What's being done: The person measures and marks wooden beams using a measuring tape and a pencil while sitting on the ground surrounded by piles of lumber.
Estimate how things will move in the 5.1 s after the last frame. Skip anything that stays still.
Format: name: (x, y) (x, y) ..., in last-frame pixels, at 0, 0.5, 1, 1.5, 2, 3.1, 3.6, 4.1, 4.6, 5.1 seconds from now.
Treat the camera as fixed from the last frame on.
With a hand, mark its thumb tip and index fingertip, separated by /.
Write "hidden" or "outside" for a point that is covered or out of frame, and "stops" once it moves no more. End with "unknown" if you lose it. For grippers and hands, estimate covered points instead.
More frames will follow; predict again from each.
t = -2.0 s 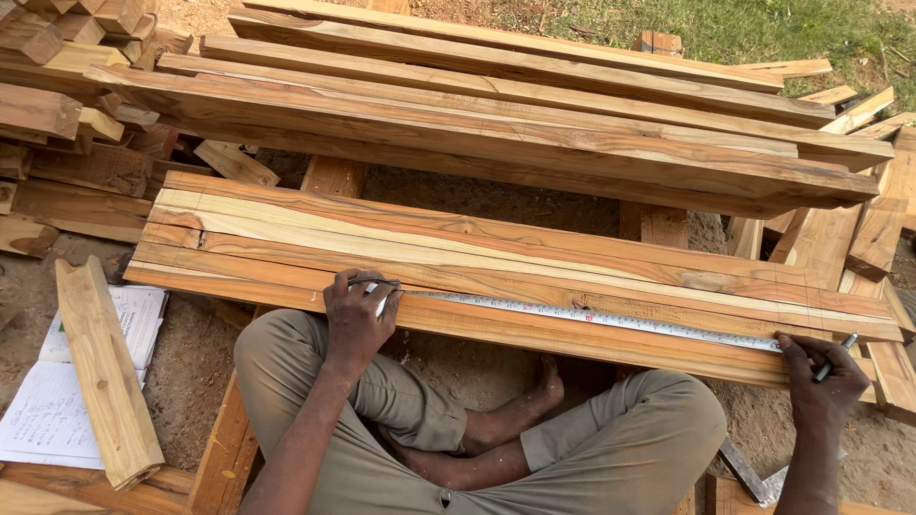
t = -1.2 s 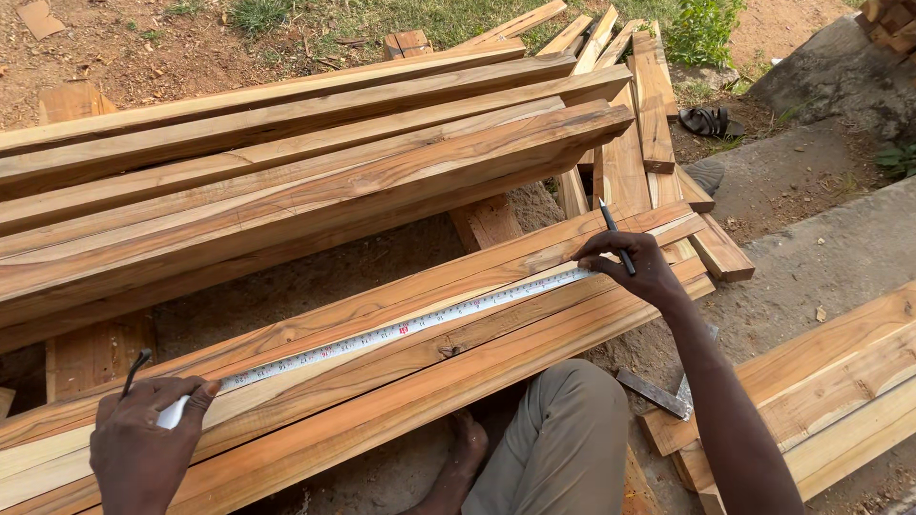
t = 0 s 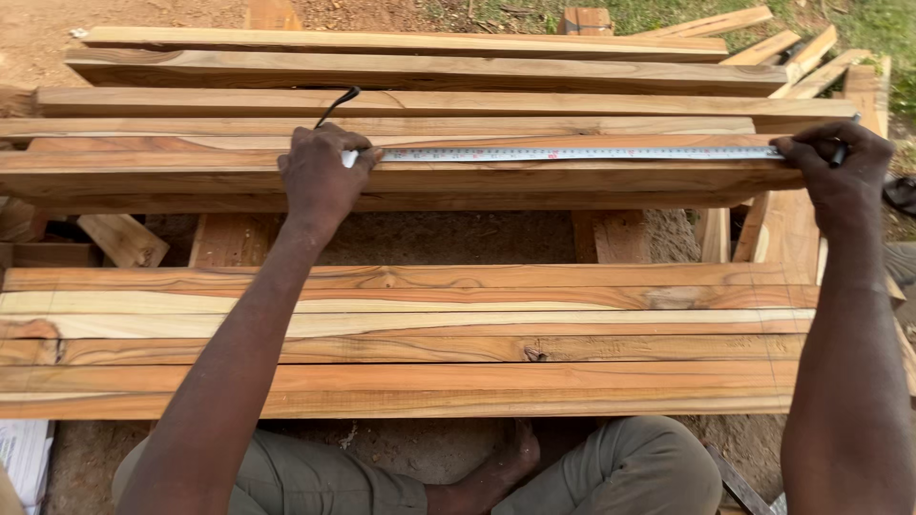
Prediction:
white tape measure: (348, 156) (370, 159) (378, 155) (363, 164) (357, 161) (390, 148) (390, 146) (390, 147) (391, 148) (234, 142)
black pen: (839, 153) (843, 157) (847, 161) (904, 143) (886, 192) (530, 137) (527, 137) (527, 134) (530, 134) (554, 134)
left hand: (381, 158)/(365, 155) (395, 154)/(382, 150) (397, 153)/(387, 147) (392, 161)/(378, 159) (383, 155)/(374, 151) (413, 148)/(401, 144) (412, 146)/(400, 143) (413, 147)/(400, 144) (414, 148)/(402, 144) (279, 146)/(266, 143)
right hand: (783, 150)/(793, 149) (812, 157)/(815, 161) (805, 150)/(815, 153) (904, 114)/(910, 93) (882, 165)/(868, 162) (488, 138)/(486, 142) (488, 140)/(486, 145) (488, 139)/(486, 144) (489, 138)/(487, 143) (515, 133)/(518, 123)

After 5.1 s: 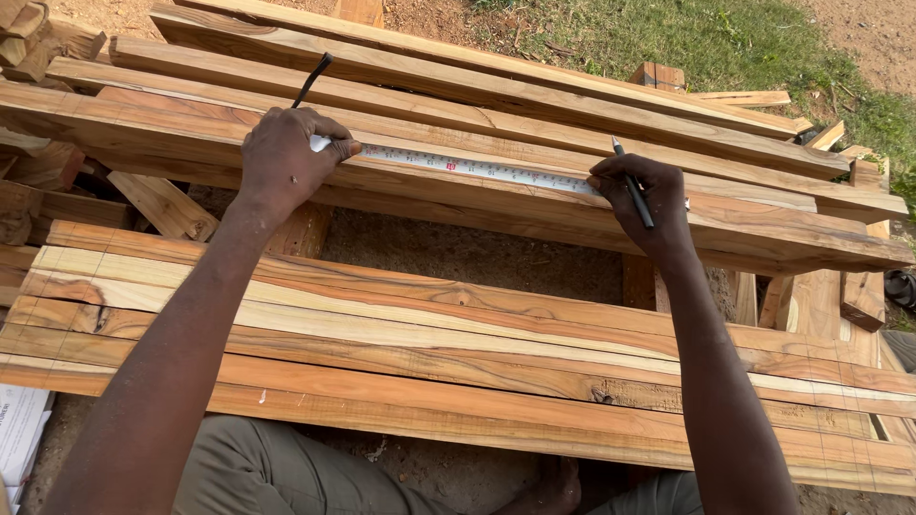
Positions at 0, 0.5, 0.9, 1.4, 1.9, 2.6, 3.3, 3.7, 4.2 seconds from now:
white tape measure: (319, 143) (285, 153) (275, 151) (295, 166) (396, 174) (401, 173) (425, 177) (428, 175) (441, 174)
black pen: (633, 183) (550, 161) (540, 165) (565, 171) (873, 230) (873, 223) (875, 225) (881, 226) (888, 227)
left hand: (359, 153)/(342, 147) (324, 156)/(310, 151) (310, 153)/(299, 147) (332, 167)/(322, 162) (424, 176)/(406, 175) (424, 178)/(408, 176) (452, 176)/(443, 176) (459, 178)/(446, 177) (467, 178)/(451, 175)
right hand: (594, 176)/(598, 167) (502, 168)/(502, 161) (492, 166)/(501, 161) (522, 167)/(532, 162) (816, 211)/(836, 210) (819, 203)/(842, 209) (837, 226)/(848, 231) (846, 230)/(838, 237) (851, 231)/(857, 239)

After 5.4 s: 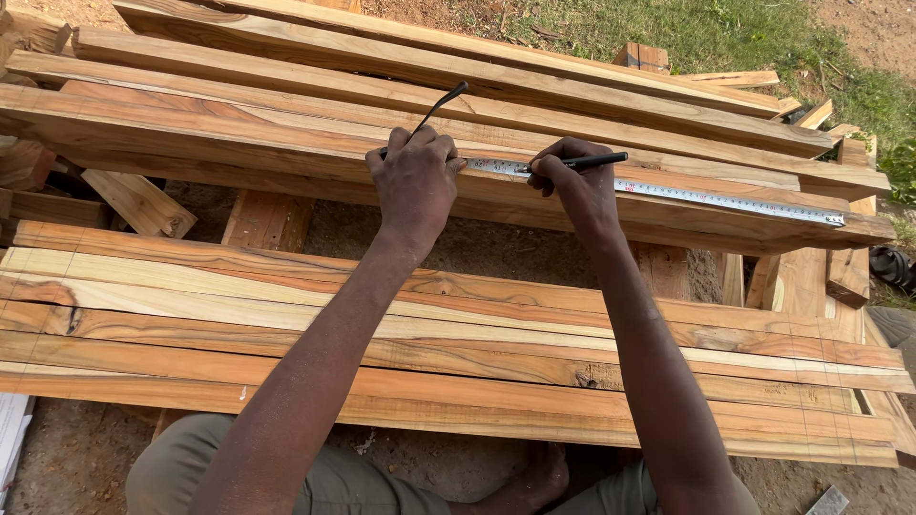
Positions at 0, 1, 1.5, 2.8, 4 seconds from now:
white tape measure: (435, 163) (436, 166) (166, 160) (91, 153) (17, 159)
black pen: (580, 163) (595, 160) (579, 175) (517, 177) (548, 164)
left hand: (460, 165)/(449, 162) (464, 167)/(449, 165) (228, 165)/(212, 152) (192, 140)/(179, 132) (126, 145)/(122, 133)
right hand: (542, 161)/(535, 167) (550, 157)/(544, 159) (546, 172)/(549, 158) (475, 172)/(485, 168) (503, 161)/(516, 165)

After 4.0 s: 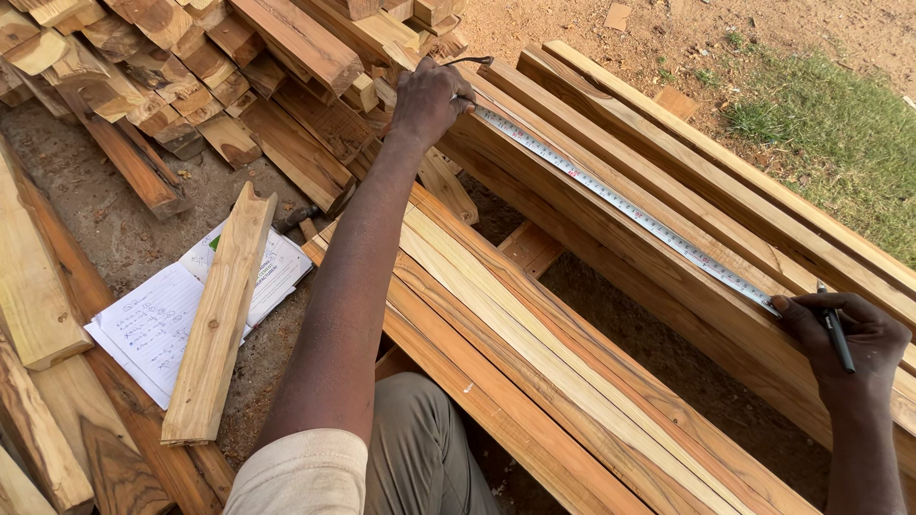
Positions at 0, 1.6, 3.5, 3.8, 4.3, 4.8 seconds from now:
white tape measure: (452, 97) (636, 442) (640, 501) stops
black pen: (836, 332) (707, 496) outside outside outside outside
long wooden beam: (673, 272) (673, 272) outside outside outside outside
left hand: (469, 109)/(472, 100) (601, 399)/(603, 374) unknown
right hand: (784, 300)/(792, 310) (677, 477)/(712, 463) outside outside outside outside

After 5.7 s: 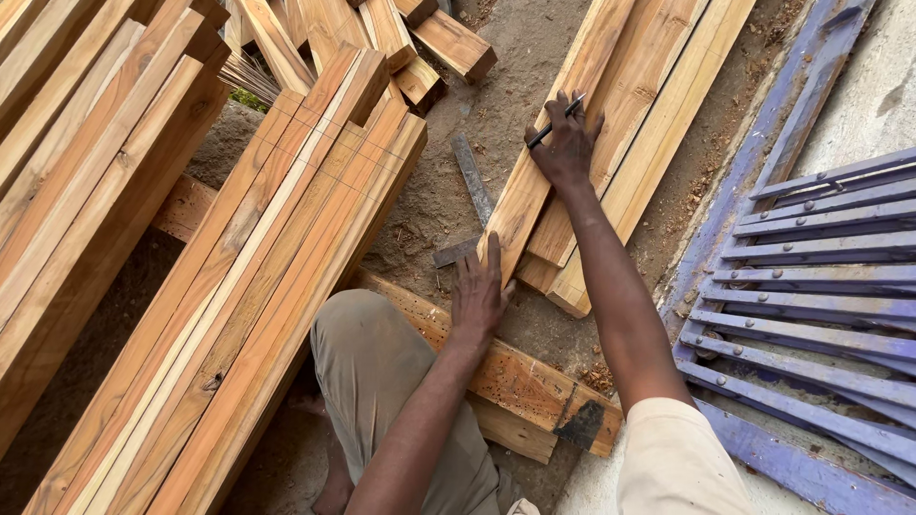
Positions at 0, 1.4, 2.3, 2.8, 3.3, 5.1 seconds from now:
metal try square: (475, 203) (454, 205) hidden hidden hidden hidden
left hand: (512, 289)/(492, 234) (461, 262)/(440, 227) (443, 318)/(418, 271) (357, 431)/(338, 421) outside outside
right hand: (527, 130)/(547, 104) (544, 132)/(543, 111) (358, 184)/(356, 170) unknown

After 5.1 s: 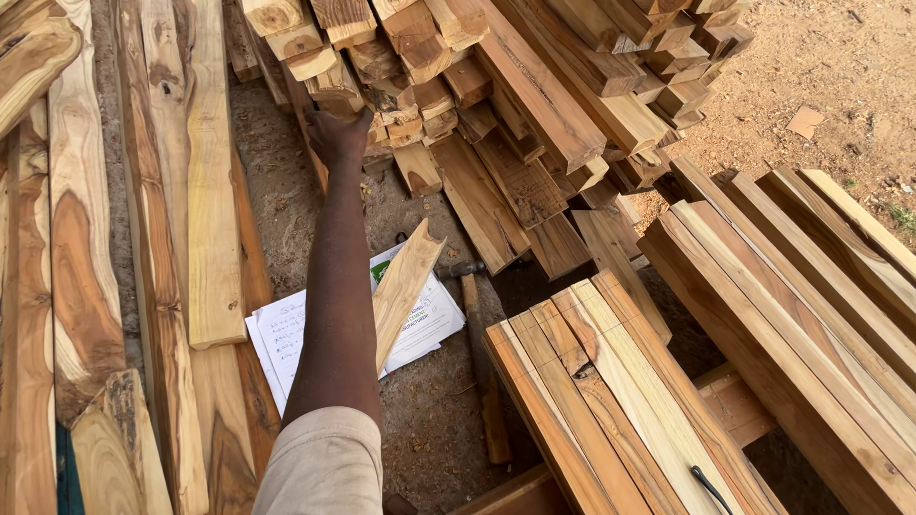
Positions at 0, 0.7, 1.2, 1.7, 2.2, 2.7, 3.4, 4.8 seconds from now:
short pale wooden plank: (329, 79) (332, 110) (316, 265) (428, 331) (874, 508) outside outside outside
left hand: (372, 106)/(302, 110) (344, 152)/(340, 162) (292, 325)/(350, 322) (446, 353)/(472, 338) outside outside outside outside

